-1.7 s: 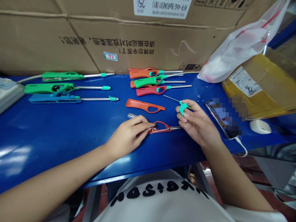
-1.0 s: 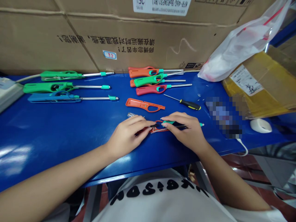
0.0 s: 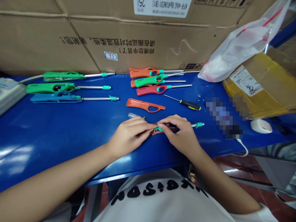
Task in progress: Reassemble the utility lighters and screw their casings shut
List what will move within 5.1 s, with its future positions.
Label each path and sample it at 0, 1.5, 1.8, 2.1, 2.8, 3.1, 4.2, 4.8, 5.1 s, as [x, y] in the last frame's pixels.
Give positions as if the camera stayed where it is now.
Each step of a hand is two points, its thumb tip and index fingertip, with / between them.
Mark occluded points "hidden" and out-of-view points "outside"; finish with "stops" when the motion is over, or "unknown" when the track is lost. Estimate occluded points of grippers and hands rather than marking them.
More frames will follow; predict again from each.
left hand: [153, 131]/[160, 129] [155, 134]/[163, 130] [154, 135]/[164, 125] [154, 134]/[163, 121] [154, 134]/[162, 122] [154, 134]/[164, 123] [153, 134]/[164, 123] [153, 135]/[165, 126] [152, 137]/[163, 126]
right hand: [160, 124]/[158, 126] [161, 125]/[161, 127] [164, 124]/[163, 126] [164, 122]/[163, 125] [164, 122]/[162, 125] [165, 122]/[163, 125] [170, 128]/[162, 123] [170, 129]/[164, 130] [169, 128]/[168, 127]

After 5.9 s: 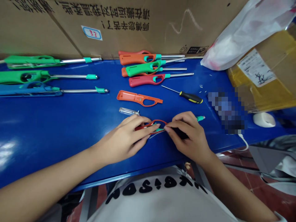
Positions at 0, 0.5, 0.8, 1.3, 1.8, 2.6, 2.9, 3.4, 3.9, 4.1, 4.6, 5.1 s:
left hand: [147, 136]/[160, 127] [145, 136]/[159, 128] [147, 134]/[159, 126] [148, 136]/[157, 130] [148, 136]/[156, 132] stops
right hand: [167, 128]/[166, 127] [166, 126]/[166, 122] [165, 124]/[167, 121] [171, 129]/[167, 129] [168, 130]/[168, 130] [169, 133]/[165, 133] [169, 134]/[164, 132] stops

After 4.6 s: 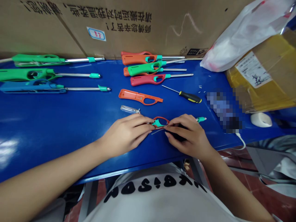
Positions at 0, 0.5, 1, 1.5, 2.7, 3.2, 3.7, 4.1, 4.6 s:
small clear gas tank: [130, 110] [130, 110] [130, 110] [130, 110] [146, 125] [147, 128] stops
left hand: [150, 132]/[157, 129] [150, 133]/[157, 129] [150, 132]/[155, 129] [128, 113]/[131, 109] [147, 125]/[149, 126] [148, 128]/[151, 129] stops
right hand: [168, 133]/[165, 131] [169, 133]/[166, 130] [169, 133]/[166, 129] [167, 131]/[162, 129] [161, 129]/[159, 129] [162, 130]/[160, 131] stops

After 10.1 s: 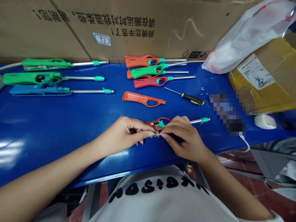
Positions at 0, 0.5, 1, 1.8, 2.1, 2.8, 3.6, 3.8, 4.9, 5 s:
small clear gas tank: [151, 133] [151, 132] [151, 132] [145, 127] [145, 127] [145, 125] [146, 124] [147, 124] [143, 124] [143, 124]
left hand: [155, 135]/[158, 135] [155, 134]/[158, 132] [154, 133]/[156, 133] [149, 128]/[149, 126] [149, 127]/[150, 127] [147, 124]/[150, 124] [145, 128]/[149, 124] [145, 127]/[150, 123] [141, 127]/[148, 125] [141, 127]/[147, 125]
right hand: [163, 134]/[162, 137] [163, 133]/[162, 136] [163, 133]/[161, 135] [170, 128]/[166, 124] [170, 128]/[165, 125] [162, 134]/[154, 126] [164, 130]/[159, 118] [164, 130]/[159, 118] [161, 133]/[156, 120] [161, 133]/[157, 120]

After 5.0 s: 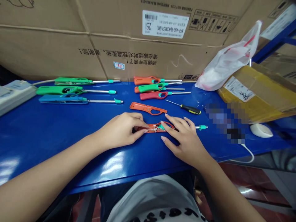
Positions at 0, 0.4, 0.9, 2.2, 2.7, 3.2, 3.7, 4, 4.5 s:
left hand: [146, 130]/[152, 129] [146, 131]/[150, 130] [146, 131]/[150, 130] [155, 132]/[162, 129] [155, 132]/[160, 130] [155, 132]/[162, 130] stops
right hand: [164, 137]/[161, 125] [163, 138]/[159, 124] [167, 135]/[161, 127] [176, 136]/[168, 131] [176, 137]/[169, 132] [176, 136]/[169, 131] [176, 136]/[168, 131] [176, 136]/[168, 130] [173, 139]/[167, 132]

